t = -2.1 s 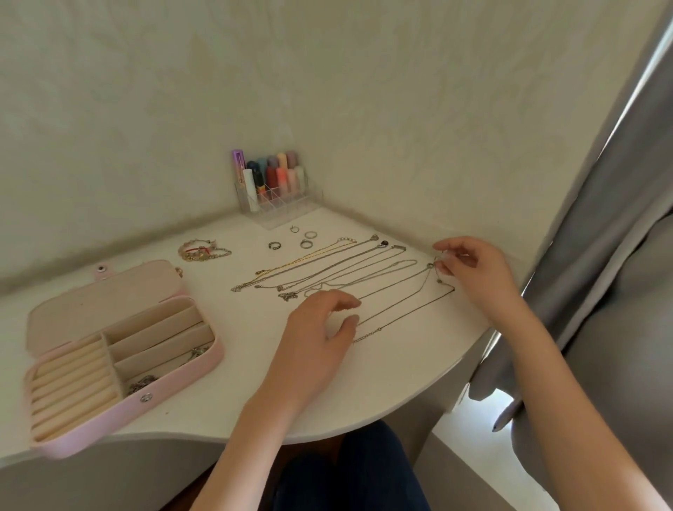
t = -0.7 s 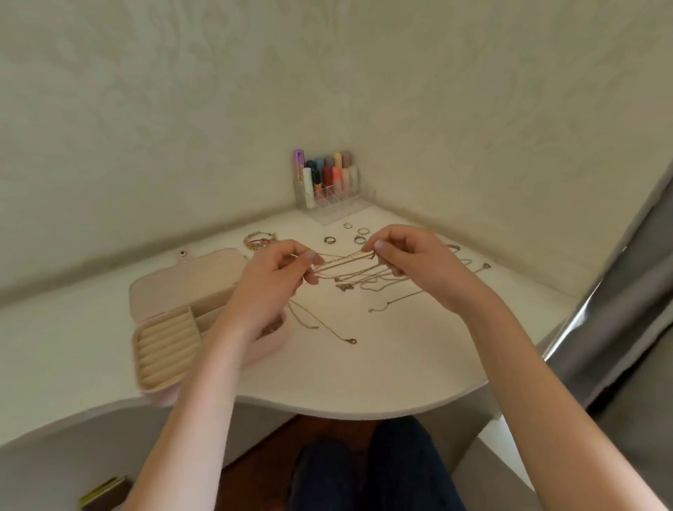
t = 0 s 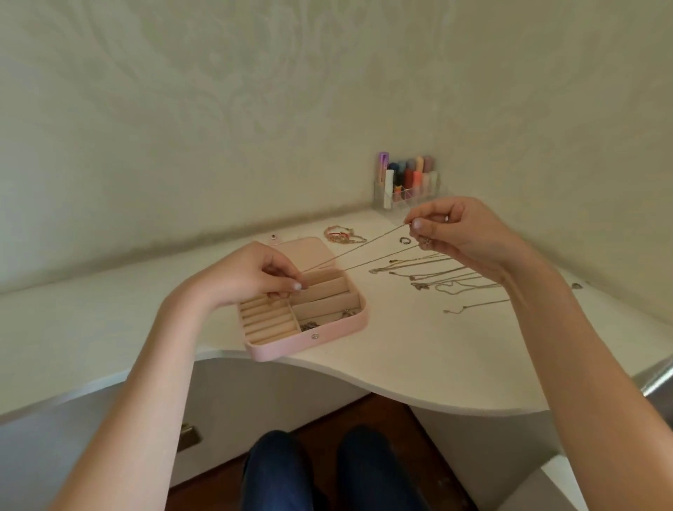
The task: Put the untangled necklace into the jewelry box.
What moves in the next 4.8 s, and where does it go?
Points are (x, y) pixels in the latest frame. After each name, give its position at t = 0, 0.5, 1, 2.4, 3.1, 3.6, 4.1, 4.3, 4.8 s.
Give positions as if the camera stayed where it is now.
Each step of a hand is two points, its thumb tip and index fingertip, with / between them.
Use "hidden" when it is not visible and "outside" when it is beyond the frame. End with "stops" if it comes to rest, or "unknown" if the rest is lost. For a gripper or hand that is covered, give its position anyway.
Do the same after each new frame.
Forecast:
thin long chain necklace: (355, 253) (380, 265) (348, 250) (347, 263) (328, 315) (330, 317) stops
left hand: (298, 289)/(304, 286) (318, 281)/(322, 280) (304, 281)/(309, 280) (337, 296)/(340, 281) (307, 303)/(309, 302) (306, 306)/(309, 313) stops
right hand: (409, 230)/(404, 224) (413, 213)/(409, 207) (368, 183)/(366, 178) (359, 234)/(357, 224) (348, 292)/(341, 289) (348, 288)/(347, 289) (356, 288)/(352, 283) (354, 290)/(351, 285) (352, 291)/(355, 293)

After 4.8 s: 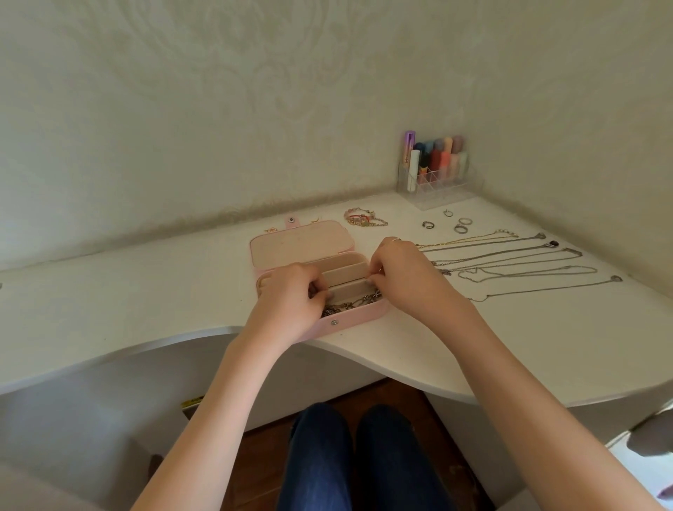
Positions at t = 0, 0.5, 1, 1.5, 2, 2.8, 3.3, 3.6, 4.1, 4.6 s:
thin silver necklace with small pendant: (547, 290) (547, 290) (571, 280) (633, 231) (517, 203) (409, 198) (371, 266) hidden hidden hidden
silver link chain necklace: (528, 274) (528, 274) (528, 274) (528, 274) (528, 274) (528, 274) (528, 274) (528, 274) (528, 274) (548, 241)
left hand: (325, 289)/(326, 297) (346, 259)/(349, 258) (502, 266)/(511, 265) (541, 257)/(551, 269) (378, 232)/(390, 238) (359, 275)/(359, 244) (347, 298)/(349, 300) (355, 267)/(366, 264) (479, 291)/(487, 290) (478, 293)/(488, 291)
right hand: (371, 274)/(374, 276) (501, 241)/(488, 233) (619, 284)/(594, 267) (549, 230)/(551, 210) (471, 226)/(453, 217) (359, 217)/(348, 200) (364, 289)/(350, 279) (439, 246)/(432, 243) (574, 272)/(569, 271) (542, 261)/(551, 270)

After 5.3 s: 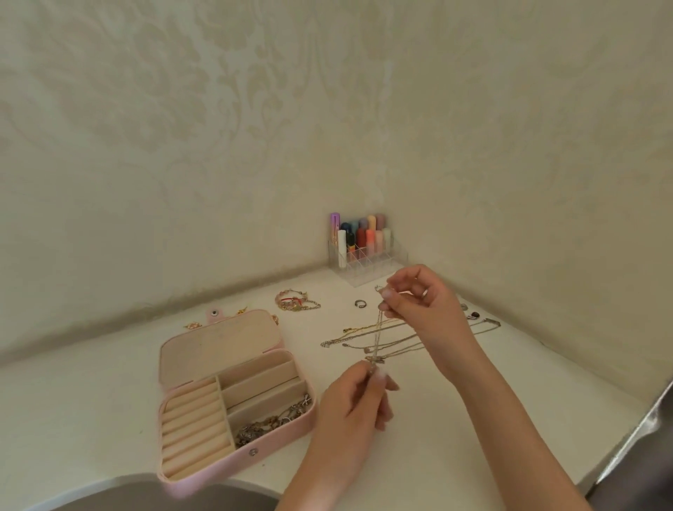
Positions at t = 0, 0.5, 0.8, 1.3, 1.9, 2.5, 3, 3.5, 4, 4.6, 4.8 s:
silver link chain necklace: (379, 332) (284, 357) (252, 355) (263, 383) (255, 391) (258, 423) (262, 422) hidden hidden hidden hidden
silver necklace with bar pendant: (415, 348) (415, 348) (415, 348) (415, 348) (415, 348) (415, 348) (415, 348) (415, 348) (430, 344) (409, 363) (358, 412)
left hand: (380, 368)/(395, 391) (268, 403)/(279, 391) (226, 381)/(236, 371) (241, 417)/(252, 408) (248, 412)/(250, 407) (237, 421)/(247, 405) (243, 418)/(254, 417) (248, 412)/(255, 412) (245, 403)/(254, 393) (278, 379)/(286, 363) (360, 358)/(351, 310)
right hand: (381, 295)/(388, 286) (331, 305)/(332, 298) (318, 303)/(319, 298) (293, 331)/(296, 323) (290, 365)/(286, 362) (293, 377)/(280, 376) (284, 383)/(281, 386) (385, 307)/(377, 299) (500, 333)/(488, 327) (440, 315)/(424, 311) (355, 287)/(342, 284)

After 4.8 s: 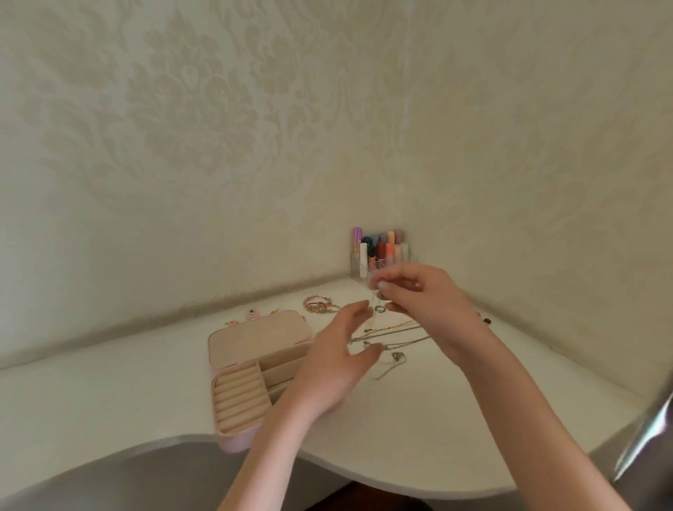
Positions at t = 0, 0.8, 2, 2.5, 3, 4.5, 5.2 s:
silver necklace with bar pendant: (384, 342) (357, 308) (309, 351) (301, 384) hidden hidden hidden
silver necklace with black pendant: (412, 341) (412, 341) (412, 341) (412, 341) (436, 332) (446, 337) (360, 342)
left hand: (381, 344)/(374, 305) (291, 335)/(296, 334) (282, 371)/(282, 363) (298, 386)/(302, 378) (401, 340)/(409, 334) (409, 330)/(422, 332) (318, 325)/(332, 325)
right hand: (378, 283)/(367, 279) (429, 260)/(427, 252) (347, 327)/(347, 324) (330, 364)/(321, 349) (489, 329)/(480, 313) (457, 306)/(462, 307) (342, 302)/(345, 298)

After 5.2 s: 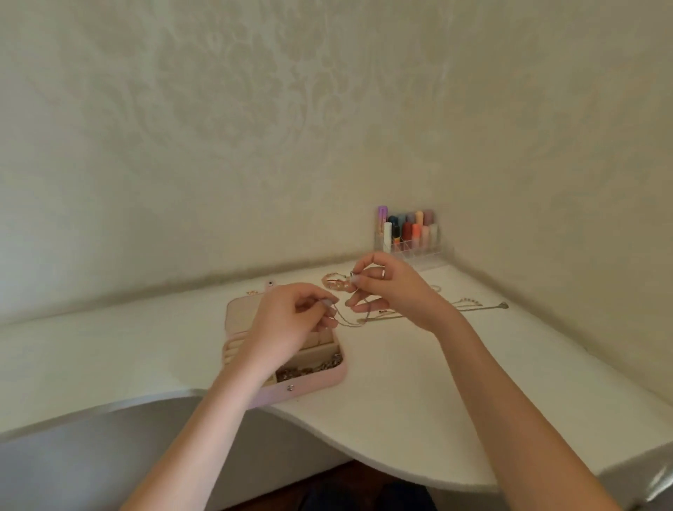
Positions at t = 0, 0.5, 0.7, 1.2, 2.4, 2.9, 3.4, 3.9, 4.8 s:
silver necklace with black pendant: (352, 320) (311, 332) (298, 334) (315, 326) hidden hidden hidden hidden hidden
chain necklace with silver pendant: (468, 310) (468, 310) (468, 310) (468, 310) (450, 310) (439, 298) (441, 297) (446, 301) (344, 319)
left hand: (324, 301)/(337, 302) (280, 356)/(299, 348) (277, 363)/(287, 343) (296, 344)/(292, 340) (428, 322)/(437, 307) (426, 311)/(430, 285) (435, 310)/(439, 313) (409, 307)/(412, 312) (300, 302)/(303, 309)
right hand: (351, 281)/(355, 277) (289, 289)/(291, 285) (287, 294)/(289, 289) (327, 301)/(322, 295) (509, 306)/(500, 300) (454, 286)/(455, 270) (458, 275)/(450, 271) (495, 271)/(489, 269) (398, 289)/(389, 289)

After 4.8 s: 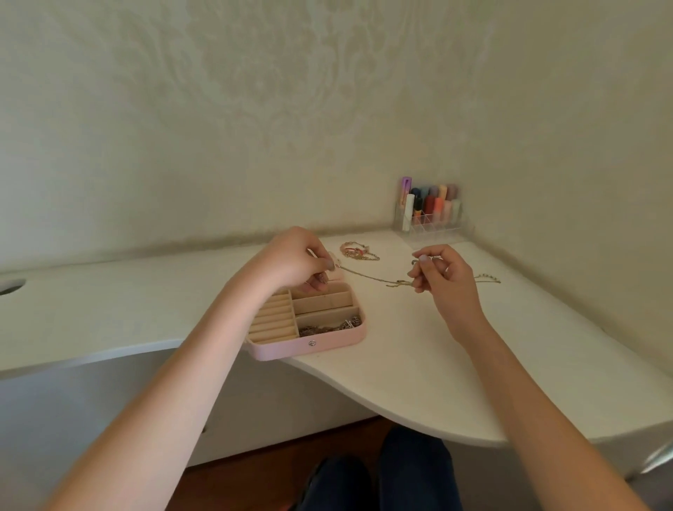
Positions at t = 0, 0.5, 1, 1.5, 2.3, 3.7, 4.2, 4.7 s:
chain necklace with silver pendant: (373, 278) (365, 312) (329, 286) (332, 319) (328, 328) hidden hidden hidden
gold chain necklace: (482, 279) (482, 279) (482, 279) (482, 279) (482, 279) (451, 278) (445, 284) (439, 276)
left hand: (325, 263)/(328, 270) (316, 308)/(319, 310) (329, 292)/(329, 289) (323, 320)/(324, 317) (306, 331)/(292, 333) (453, 307)/(441, 282) (431, 277)/(437, 274) (425, 259)/(434, 283)
right hand: (422, 258)/(413, 258) (396, 249)/(386, 248) (346, 243)/(335, 241) (348, 307)/(353, 306) (349, 311)/(354, 310) (491, 279)/(491, 283) (448, 261)/(457, 259) (440, 272)/(432, 261)

